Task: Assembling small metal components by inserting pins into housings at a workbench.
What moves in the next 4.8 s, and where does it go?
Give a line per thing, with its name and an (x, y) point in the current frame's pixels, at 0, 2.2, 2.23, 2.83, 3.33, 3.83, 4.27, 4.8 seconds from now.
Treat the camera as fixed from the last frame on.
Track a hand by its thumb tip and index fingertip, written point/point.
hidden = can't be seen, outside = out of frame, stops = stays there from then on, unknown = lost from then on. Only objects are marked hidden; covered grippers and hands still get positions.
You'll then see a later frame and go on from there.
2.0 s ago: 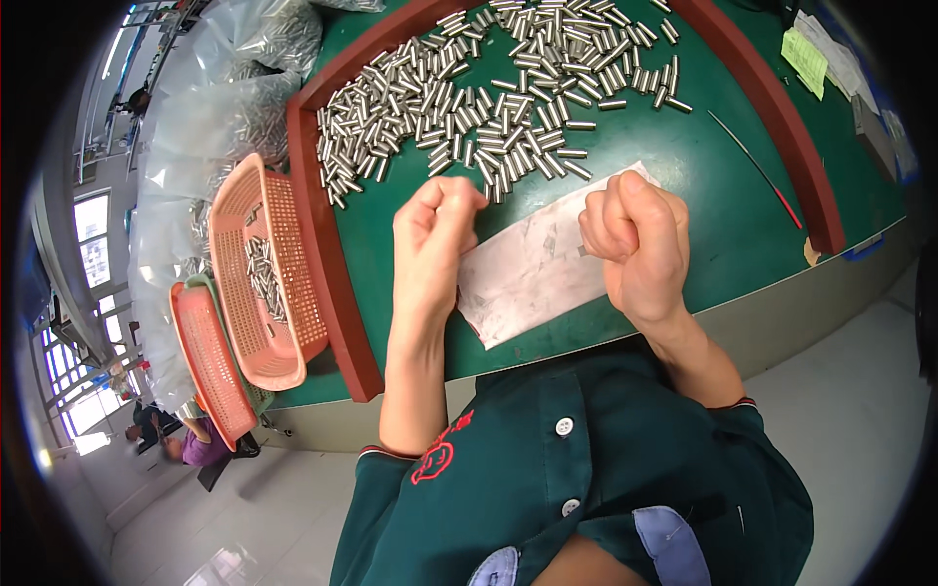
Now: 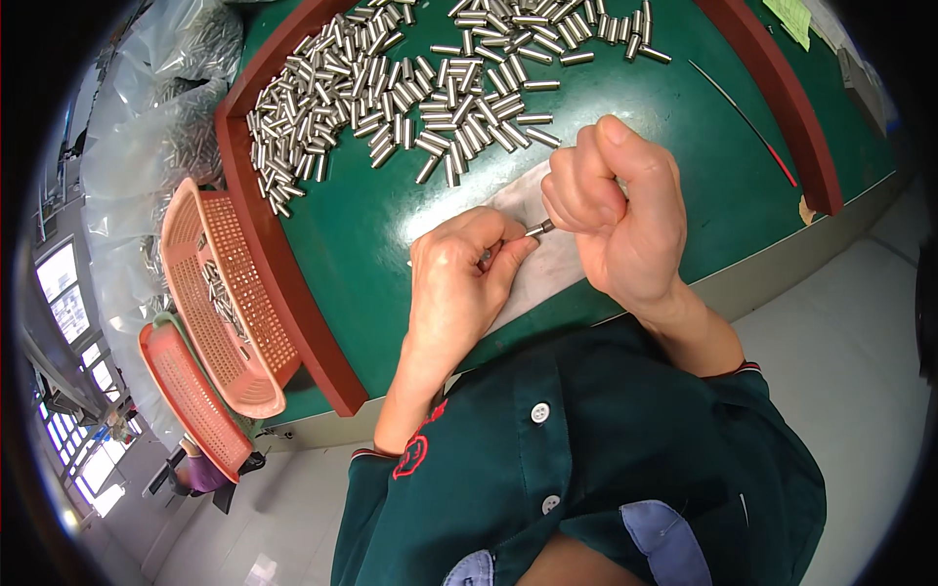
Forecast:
flat metal hand tool: hidden (557, 227) (556, 229) (557, 222) (547, 220) (537, 219) (527, 215) (526, 220)
small steel tube: (427, 170) (523, 233) (522, 233) (526, 223) stops
left hand: (520, 245)/(510, 243) (540, 250)/(493, 257) (539, 246)/(493, 255) (514, 236)/(503, 234) stops

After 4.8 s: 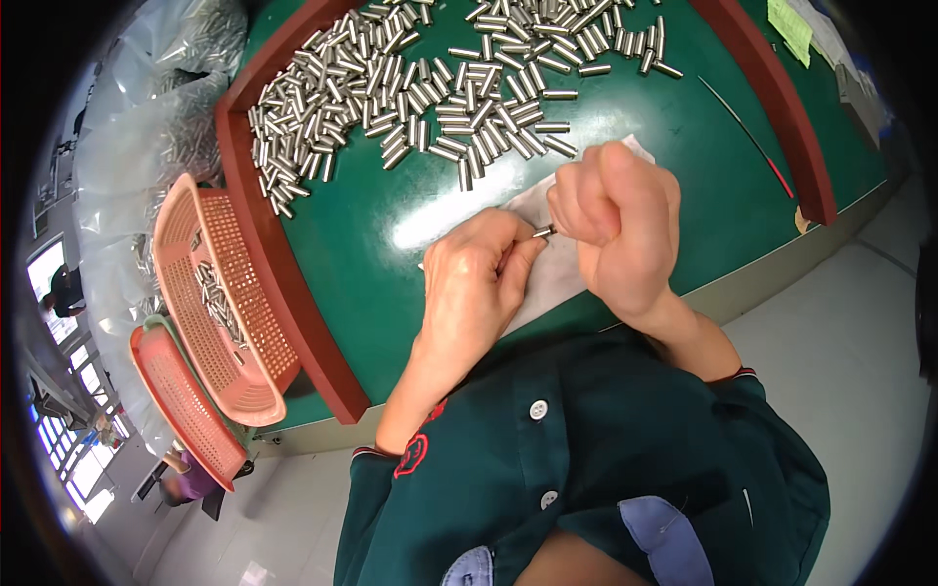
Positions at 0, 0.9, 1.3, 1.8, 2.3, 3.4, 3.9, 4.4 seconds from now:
flat metal hand tool: (554, 229) (574, 232) (570, 233) (568, 234) (554, 232) (593, 218) (589, 223) (576, 238)
small steel tube: (465, 174) (481, 197) (533, 232) (534, 234) (535, 236) hidden hidden hidden
small steel tube: (475, 163) (475, 163) (475, 163) (475, 163) (475, 163) (475, 163) (537, 238) (539, 238)
left hand: (526, 243)/(516, 245) (471, 212)/(457, 215) (518, 246)/(506, 245) unknown
right hand: (614, 143)/(613, 231) (632, 125)/(632, 211) (641, 130)/(639, 215) (632, 131)/(634, 218) (620, 143)/(614, 230) (685, 123)/(668, 205) (668, 122)/(663, 205) (631, 128)/(638, 211)

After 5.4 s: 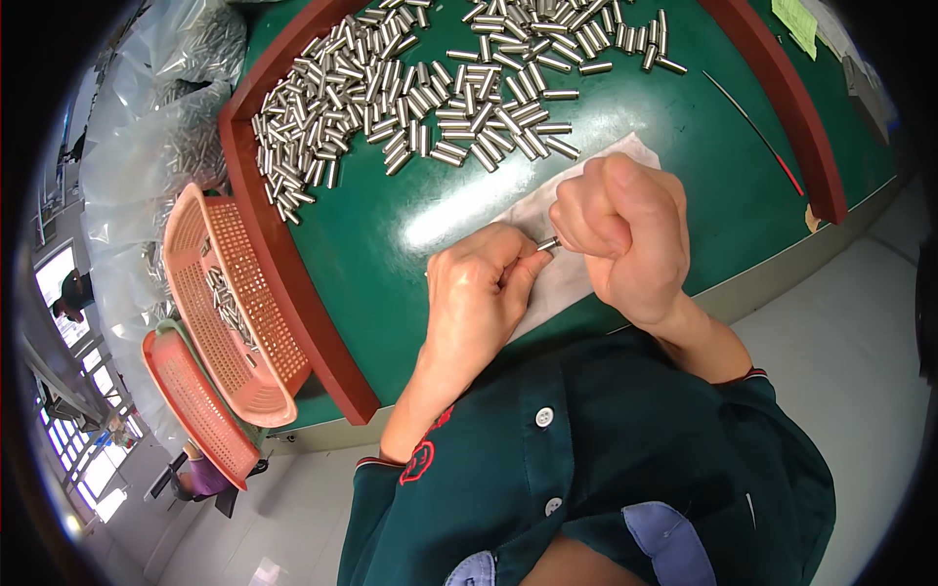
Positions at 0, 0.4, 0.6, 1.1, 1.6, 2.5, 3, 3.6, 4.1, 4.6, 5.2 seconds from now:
flat metal hand tool: (558, 240) (561, 244) (582, 236) (588, 239) (589, 238) (594, 239) (597, 237) (589, 238) (588, 240) (578, 239) (567, 239)
small steel tube: (547, 245) (543, 243) (527, 260) hidden hidden hidden hidden hidden hidden hidden hidden
small steel tube: hidden hidden hidden hidden (391, 161) (406, 203) (474, 218) (552, 236) stops
small steel tube: hidden hidden hidden hidden hidden (396, 206) (471, 211) (532, 213) stops
left hand: (532, 258)/(519, 261) (531, 254)/(515, 259) (519, 263)/(503, 260) (214, 330)/(203, 326) (395, 167)/(381, 153) (399, 216)/(386, 206) (458, 230)/(459, 217) (535, 251)/(538, 241) (533, 248)/(541, 245) (538, 252)/(542, 243) (533, 260)/(541, 246)
right hand: (615, 154)/(628, 244) (621, 159)/(625, 236) (669, 147)/(662, 231) (665, 158)/(658, 232) (670, 152)/(667, 227) (664, 147)/(661, 225) (667, 142)/(660, 222) (676, 141)/(670, 222) (661, 141)/(662, 224) unknown

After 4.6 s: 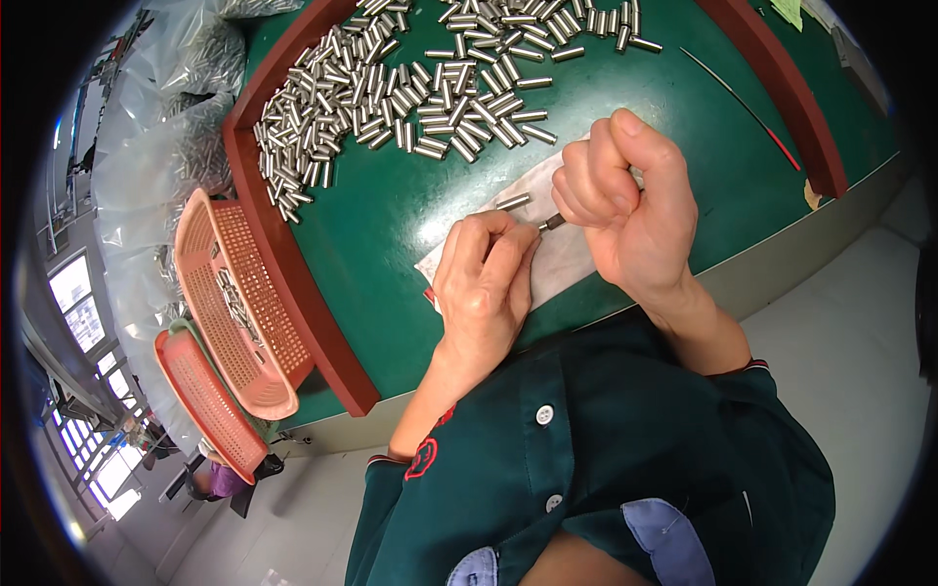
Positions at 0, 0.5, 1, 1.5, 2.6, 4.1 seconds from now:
small steel tube: (539, 227) (538, 231) (473, 244) hidden hidden hidden
small steel tube: (514, 202) (514, 202) (514, 202) (520, 210) (533, 224) hidden
left hand: (525, 242)/(526, 232) (521, 249)/(525, 235) (463, 247)/(484, 224) (516, 222)/(504, 216) (524, 237)/(516, 233) (428, 148)/(410, 185)

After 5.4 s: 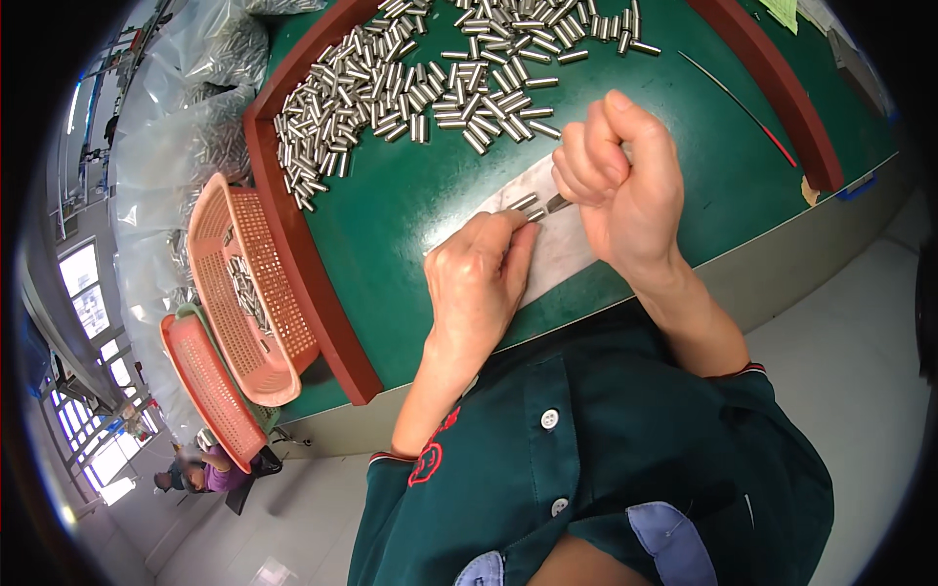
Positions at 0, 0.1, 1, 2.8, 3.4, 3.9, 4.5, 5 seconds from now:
small steel tube: (522, 202) (522, 202) (522, 202) (526, 203) (530, 203) (531, 204) (531, 209) (425, 228)
left hand: (524, 231)/(516, 228) (523, 231)/(516, 229) (528, 233)/(520, 232) (511, 214)/(499, 211) (520, 215)/(512, 210) (519, 215)/(513, 209) (522, 216)/(514, 218) (419, 235)/(406, 234)

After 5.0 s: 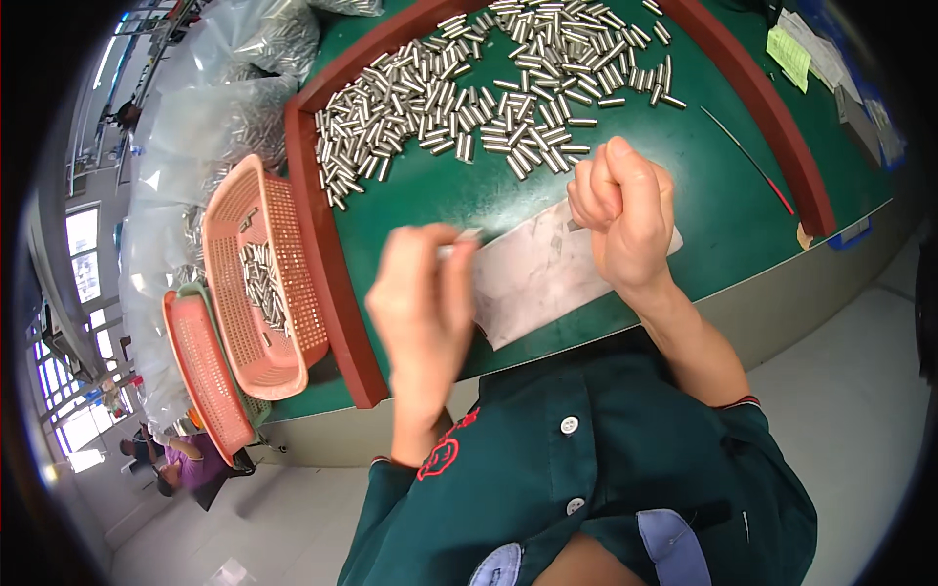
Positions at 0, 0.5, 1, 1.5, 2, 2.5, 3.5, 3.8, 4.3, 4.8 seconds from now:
flat metal hand tool: (575, 224) (575, 226) (575, 227) (578, 227) (580, 227) (582, 226) (574, 236) (571, 234) (555, 231) (580, 233)
small steel tube: hidden hidden (455, 150) (476, 183) (465, 180) (551, 252) stops
left hand: (452, 249)/(440, 246) (305, 232)/(295, 240) (451, 158)/(439, 155) (472, 202)/(457, 199) (462, 193)/(455, 182) (542, 261)/(545, 243) (536, 264)/(537, 255) (538, 263)/(539, 254) (538, 269)/(542, 252) (552, 276)/(545, 256)

